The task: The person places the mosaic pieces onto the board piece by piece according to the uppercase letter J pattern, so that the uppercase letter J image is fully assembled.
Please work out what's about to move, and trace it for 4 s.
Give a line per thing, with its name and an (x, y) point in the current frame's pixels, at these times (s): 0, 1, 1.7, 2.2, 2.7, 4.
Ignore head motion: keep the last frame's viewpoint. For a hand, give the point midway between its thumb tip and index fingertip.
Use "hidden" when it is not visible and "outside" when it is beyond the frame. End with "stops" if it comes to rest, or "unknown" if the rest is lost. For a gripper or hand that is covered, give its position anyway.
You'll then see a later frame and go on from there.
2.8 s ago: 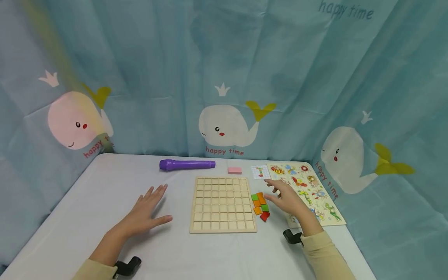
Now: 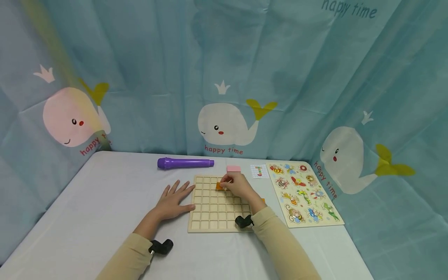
orange square tile: (261, 200) (261, 200) (261, 200) (261, 200) (262, 202) (249, 185)
right hand: (216, 185) (209, 181) (235, 183) (251, 195) (256, 204) (243, 187)

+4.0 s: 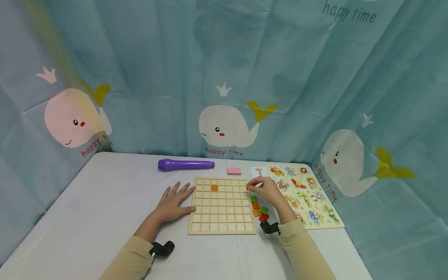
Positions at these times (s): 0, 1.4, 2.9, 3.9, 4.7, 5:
orange square tile: (249, 187) (229, 188) stops
green square tile: (254, 199) (254, 199) (254, 199) (250, 188) (226, 183) (222, 187)
right hand: (244, 189) (224, 187) (249, 195) (245, 190) (221, 182) (217, 185)

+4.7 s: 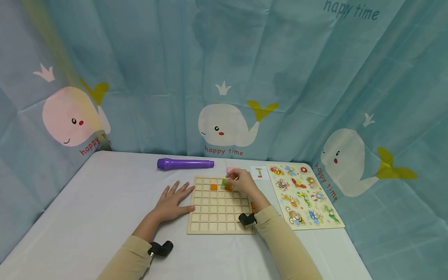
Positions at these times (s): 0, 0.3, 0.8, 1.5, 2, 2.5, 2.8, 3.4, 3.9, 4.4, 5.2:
orange square tile: (253, 205) (253, 205) (253, 205) (253, 205) (253, 205) (253, 205) (256, 205) (253, 196) (240, 191) (229, 191) (221, 194)
right hand: (221, 182) (217, 185) (216, 186) (231, 186) (243, 194) (248, 202) (249, 206) (248, 200) (237, 192) (224, 191) (216, 193)

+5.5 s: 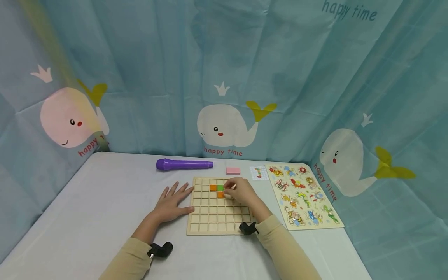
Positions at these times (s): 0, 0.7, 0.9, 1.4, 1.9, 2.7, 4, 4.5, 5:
green square tile: (263, 211) (263, 211) (263, 211) (263, 210) (263, 210) (259, 202) (221, 201) stops
right hand: (219, 191) (244, 192) (251, 195) (258, 207) (258, 210) (254, 205) (217, 200) (217, 200) (232, 198)

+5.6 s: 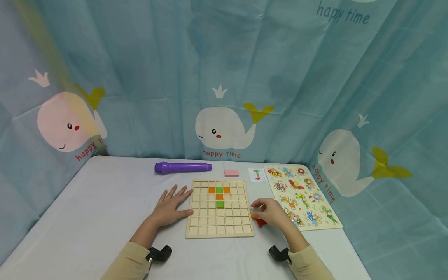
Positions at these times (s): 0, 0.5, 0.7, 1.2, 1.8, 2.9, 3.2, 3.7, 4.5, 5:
orange square tile: (254, 215) (255, 211) (254, 207) (237, 206) (223, 211) stops
red quarter-circle tile: (260, 224) (260, 224) (260, 224) (260, 224) (260, 224) (260, 224) (260, 224) (260, 217) (251, 208) (233, 213)
right hand: (248, 213) (250, 215) (248, 212) (232, 206) (218, 210) (232, 208) (243, 210) (254, 218) (244, 210) (228, 214)

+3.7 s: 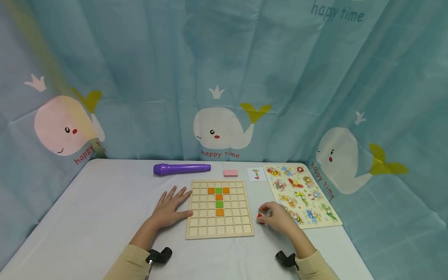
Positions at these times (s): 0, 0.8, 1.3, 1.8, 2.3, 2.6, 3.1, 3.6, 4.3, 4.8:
red quarter-circle tile: (260, 216) (251, 207) (233, 212) (221, 219) stops
red quarter-circle tile: (264, 221) (264, 221) (264, 221) (264, 221) (264, 221) (264, 221) (264, 221) (264, 221) (263, 218) (250, 212)
right hand: (253, 218) (243, 210) (228, 214) (218, 219) (214, 220) (215, 220) (232, 214) (252, 214) (257, 222) (242, 215)

